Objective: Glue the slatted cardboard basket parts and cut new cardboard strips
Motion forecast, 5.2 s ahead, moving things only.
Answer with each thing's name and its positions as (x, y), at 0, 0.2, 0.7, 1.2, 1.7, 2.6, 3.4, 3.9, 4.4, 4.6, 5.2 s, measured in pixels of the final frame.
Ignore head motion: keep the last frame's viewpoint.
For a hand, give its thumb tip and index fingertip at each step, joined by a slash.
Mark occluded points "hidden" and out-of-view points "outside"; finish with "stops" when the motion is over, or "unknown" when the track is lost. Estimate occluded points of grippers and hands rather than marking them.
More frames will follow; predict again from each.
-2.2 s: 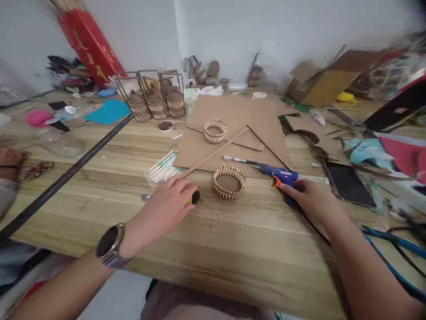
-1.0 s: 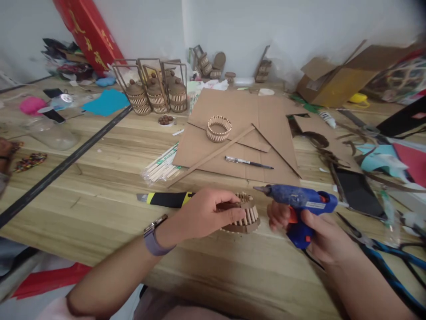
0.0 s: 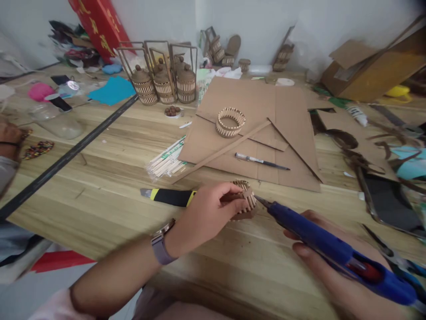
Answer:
blue hot glue gun: (333, 249) (331, 260) (305, 259) (299, 256) (289, 257) (291, 257) (291, 256) (296, 258) stops
round slatted cardboard basket: (238, 200) (245, 206) (240, 199) stops
right hand: (289, 238)/(294, 245) (286, 244)/(289, 246) (280, 245)/(282, 244) (280, 244)/(281, 241) (297, 249)/(279, 237) (299, 245)/(290, 245) (291, 243)/(278, 234) (291, 243)/(285, 244) (292, 241)/(289, 245) (291, 242)/(289, 248) (297, 241)/(283, 239)

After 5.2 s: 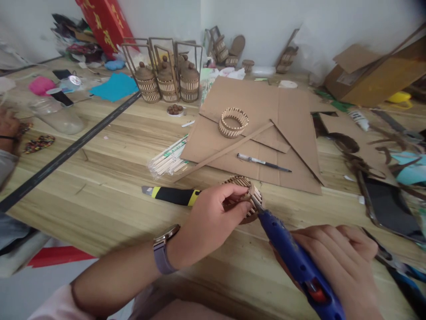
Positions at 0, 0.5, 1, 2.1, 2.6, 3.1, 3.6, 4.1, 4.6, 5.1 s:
blue hot glue gun: (297, 260) (310, 262) (309, 262) (314, 261) (309, 260) (318, 259) (317, 259) (323, 257) (324, 256) (319, 258)
right hand: (299, 243)/(285, 240) (281, 240)/(288, 246) (281, 241)/(289, 246) (280, 243)/(295, 253) (279, 242)/(285, 244) (279, 239)/(297, 254) (281, 238)/(286, 244) (283, 236)/(297, 253) (282, 237)/(301, 255) (280, 239)/(292, 249)

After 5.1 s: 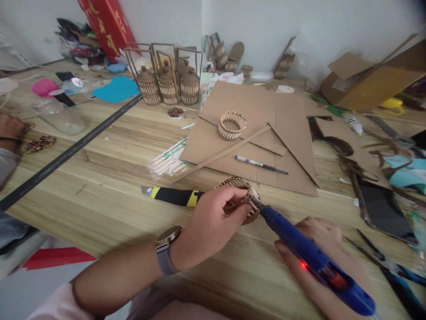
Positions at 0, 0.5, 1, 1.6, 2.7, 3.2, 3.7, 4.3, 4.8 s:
blue hot glue gun: (312, 256) (309, 258) (314, 257) (316, 259) (329, 254) (327, 234) (317, 237) (314, 238) (311, 234)
round slatted cardboard basket: (239, 200) (239, 201) (239, 201) (239, 201) (243, 199) (253, 212) (250, 211) (247, 204) (242, 191)
left hand: (251, 206)/(254, 202) (250, 207)/(255, 203) (251, 207)/(255, 203) (251, 207)/(255, 203) (251, 204)/(252, 197) (258, 210)/(259, 204) (255, 207)/(253, 208) (247, 206)/(250, 204) (240, 196)/(244, 198)
right hand: (276, 239)/(287, 248) (275, 239)/(288, 249) (278, 237)/(294, 257) (279, 239)/(296, 258) (284, 234)/(298, 251) (300, 229)/(282, 230) (289, 237)/(273, 232) (288, 239)/(272, 233) unknown

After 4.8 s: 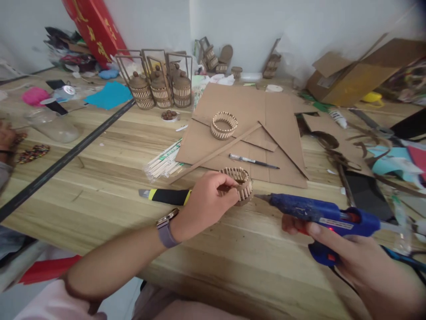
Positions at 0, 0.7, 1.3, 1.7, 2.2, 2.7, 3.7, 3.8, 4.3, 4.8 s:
blue hot glue gun: (300, 223) (298, 220) (293, 221) (298, 225) (294, 227) stops
left hand: (233, 192)/(238, 193) (234, 201)/(240, 204) stops

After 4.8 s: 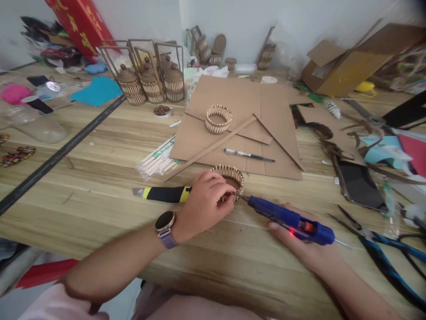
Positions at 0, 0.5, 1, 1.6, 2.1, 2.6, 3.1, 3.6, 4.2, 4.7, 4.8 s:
left hand: (230, 193)/(235, 196) (230, 192)/(234, 195) (230, 193)/(234, 195) (230, 193)/(235, 196) (231, 192)/(234, 195) (231, 192)/(234, 194) (230, 191)/(234, 192) (227, 188)/(233, 190) (224, 184)/(229, 185) stops
right hand: (266, 218)/(277, 230) (265, 218)/(268, 222) (266, 216)/(277, 229) (267, 218)/(277, 229) (267, 217)/(279, 230) (265, 220)/(279, 231) (265, 219)/(279, 231) (265, 216)/(279, 228) (264, 218)/(280, 230) stops

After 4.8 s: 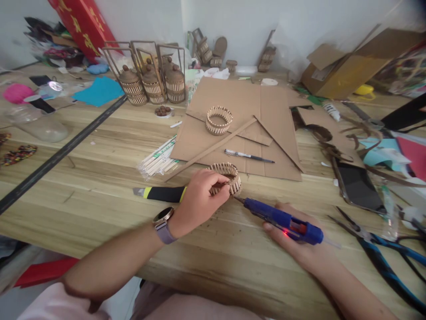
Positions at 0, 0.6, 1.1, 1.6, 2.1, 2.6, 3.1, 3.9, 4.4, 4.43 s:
blue hot glue gun: (283, 220) (282, 221) (284, 221) (285, 219) (284, 219) (284, 220) (285, 220) (292, 219) (284, 222) (284, 222)

